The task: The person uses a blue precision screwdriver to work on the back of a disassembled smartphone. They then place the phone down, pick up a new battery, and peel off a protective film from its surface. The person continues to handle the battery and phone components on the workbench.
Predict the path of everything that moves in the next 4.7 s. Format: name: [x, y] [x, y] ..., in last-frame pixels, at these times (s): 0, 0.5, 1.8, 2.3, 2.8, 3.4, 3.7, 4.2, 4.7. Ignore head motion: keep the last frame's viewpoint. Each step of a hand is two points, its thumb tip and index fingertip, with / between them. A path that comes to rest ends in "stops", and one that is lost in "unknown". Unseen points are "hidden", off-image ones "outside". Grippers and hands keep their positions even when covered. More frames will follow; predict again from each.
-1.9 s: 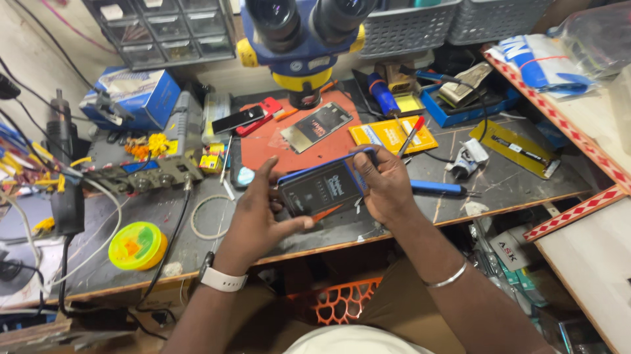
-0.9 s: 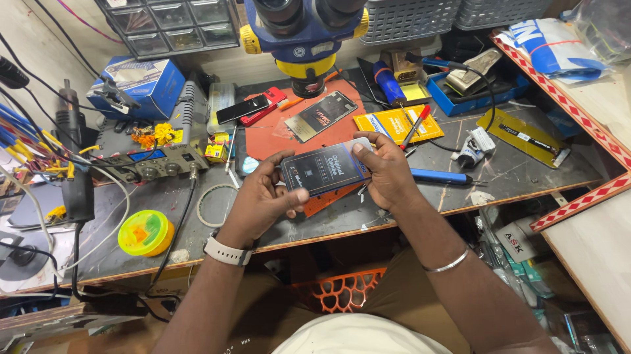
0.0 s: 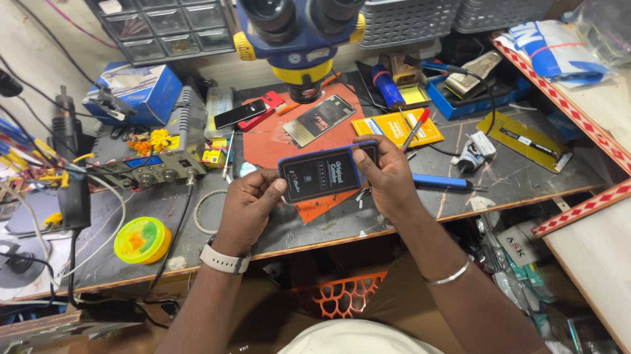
smartphone with printed screen film: [327, 174] [331, 169] [322, 162] [318, 170] [315, 170] [315, 174] [324, 173] [324, 176] [330, 186]
blue phone back housing: [329, 160] [332, 161] [326, 180] hidden hidden hidden hidden hidden hidden
left hand: [282, 184]/[290, 180] [295, 186]/[298, 172] [304, 199]/[282, 149] [302, 208]/[282, 156] [295, 207]/[287, 153] [332, 207]/[306, 153] [337, 200]/[330, 148] [339, 200]/[331, 149] [341, 209]/[343, 159]
right hand: [358, 153]/[357, 142] [363, 150]/[363, 141] [348, 173]/[363, 125] [353, 188]/[352, 134] [354, 187]/[347, 136] [357, 194]/[344, 142] [347, 196]/[337, 148] [348, 197]/[337, 148] [360, 169]/[343, 163]

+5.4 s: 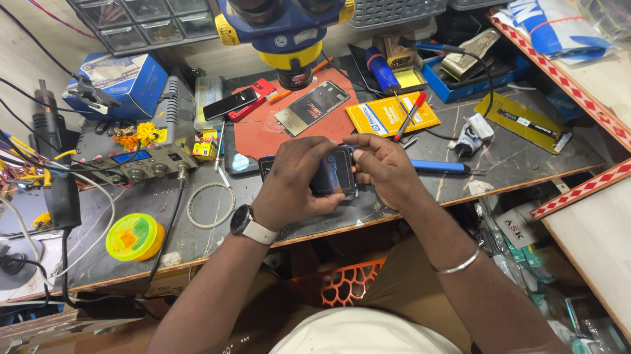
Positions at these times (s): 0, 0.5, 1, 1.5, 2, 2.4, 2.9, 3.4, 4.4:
smartphone with printed screen film: [321, 174] [251, 139] [261, 141] [300, 109] stops
blue phone back housing: [315, 173] [314, 173] [333, 171] [334, 174] [327, 179] [328, 178] [330, 180] [326, 174] [328, 174]
left hand: [338, 199]/[332, 144] [263, 140]/[240, 112] [245, 121]/[231, 102] [278, 108]/[271, 100] [305, 189]/[284, 159] [304, 192]/[289, 168] [304, 196]/[291, 176] [301, 192]/[287, 178] [300, 192]/[286, 179]
right hand: [356, 153]/[344, 142] [357, 157]/[346, 144] [378, 156]/[369, 145] [378, 162]/[370, 150] [372, 168]/[366, 148] [338, 219]/[344, 197] [333, 223]/[342, 191] [333, 221]/[340, 185] [347, 196]/[345, 186]

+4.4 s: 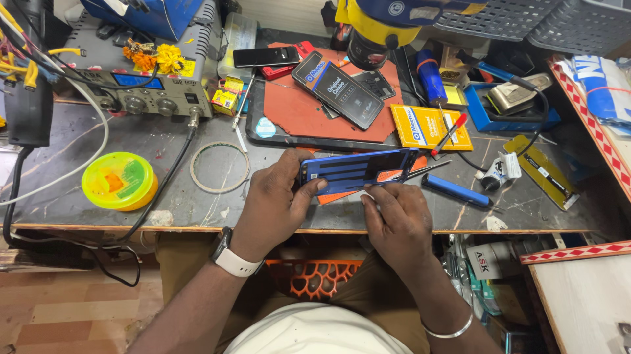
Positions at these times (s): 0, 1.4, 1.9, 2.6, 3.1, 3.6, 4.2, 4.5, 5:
blue phone back housing: [357, 171] [361, 165] [361, 159] [368, 165] [356, 154] [348, 159] [351, 165] stops
thin roll of tape: [220, 167] [220, 167] [220, 167] [220, 167] [220, 167] [220, 167] [220, 167] [220, 167] [257, 181]
left hand: [324, 182]/[313, 164] [323, 181]/[311, 166] [317, 182]/[303, 170] [321, 190]/[310, 176] [317, 172]/[300, 149] [311, 167]/[289, 131] [211, 199]/[192, 190] [215, 217]/[206, 207] [252, 210]/[251, 206]
right hand: [365, 199]/[369, 188] [377, 199]/[366, 189] [378, 190]/[384, 181] [385, 191]/[387, 188] [383, 192]/[375, 183] [372, 186]/[370, 180] [388, 182]/[394, 178] [389, 180]/[397, 179] [348, 212]/[360, 197]

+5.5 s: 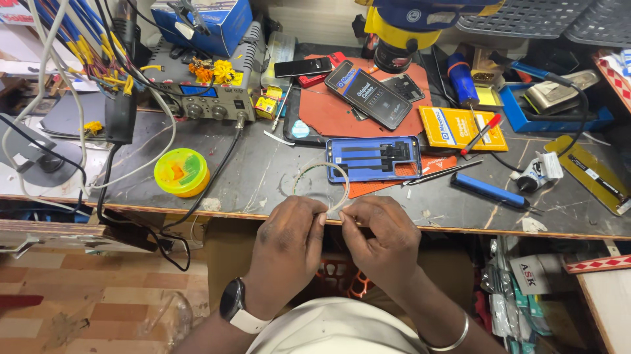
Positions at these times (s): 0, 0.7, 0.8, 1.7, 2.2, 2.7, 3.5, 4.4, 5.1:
smartphone with printed screen film: [368, 95] [368, 95] [368, 95] [366, 92] [369, 94] [344, 178] [339, 242] [344, 242] [301, 115]
thin roll of tape: [321, 187] [323, 199] [325, 205] [259, 163] stops
tiny adhesive strip: hidden hidden hidden hidden hidden hidden [369, 249] [364, 244] [397, 183]
left hand: [323, 217]/[321, 211] [326, 227]/[324, 218] [324, 229]/[324, 221] [277, 180]/[266, 165] [275, 178]/[263, 166] [337, 208]/[337, 184] [334, 250]/[350, 224] [339, 251]/[349, 224] [301, 124]/[287, 98]
right hand: [344, 213]/[350, 208] [334, 230]/[343, 235] [334, 237]/[343, 241] [376, 127]/[399, 86] [369, 125]/[400, 75] [341, 223]/[390, 180] [381, 255]/[383, 251] [369, 250]/[372, 245] [407, 185]/[410, 183]

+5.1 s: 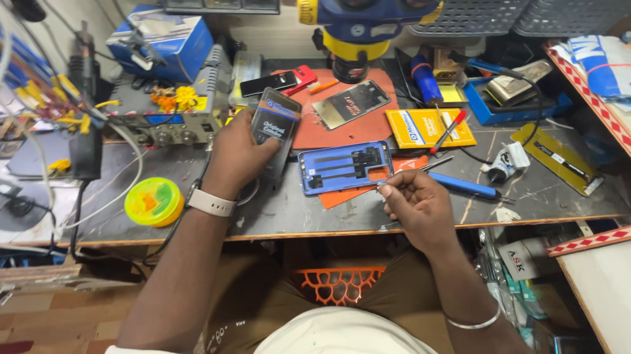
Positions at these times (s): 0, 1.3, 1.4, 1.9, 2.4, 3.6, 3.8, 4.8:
tiny adhesive strip: [376, 188] [342, 195] [340, 195] [342, 198] [344, 202] [348, 195] [347, 199] [345, 212]
left hand: [275, 140]/[259, 116] [334, 200]/[332, 194] [334, 199]/[334, 195] [329, 197]/[326, 197] [338, 203]/[342, 198] [343, 206]/[345, 197] [343, 205]/[342, 198] [340, 214]/[334, 212]
right hand: [385, 189]/[388, 186] [350, 198]/[350, 196] [349, 202]/[348, 200] [352, 201]/[356, 183] [351, 200]/[351, 194] [357, 200]/[351, 196] [357, 204]/[350, 199] [352, 210]/[348, 203]

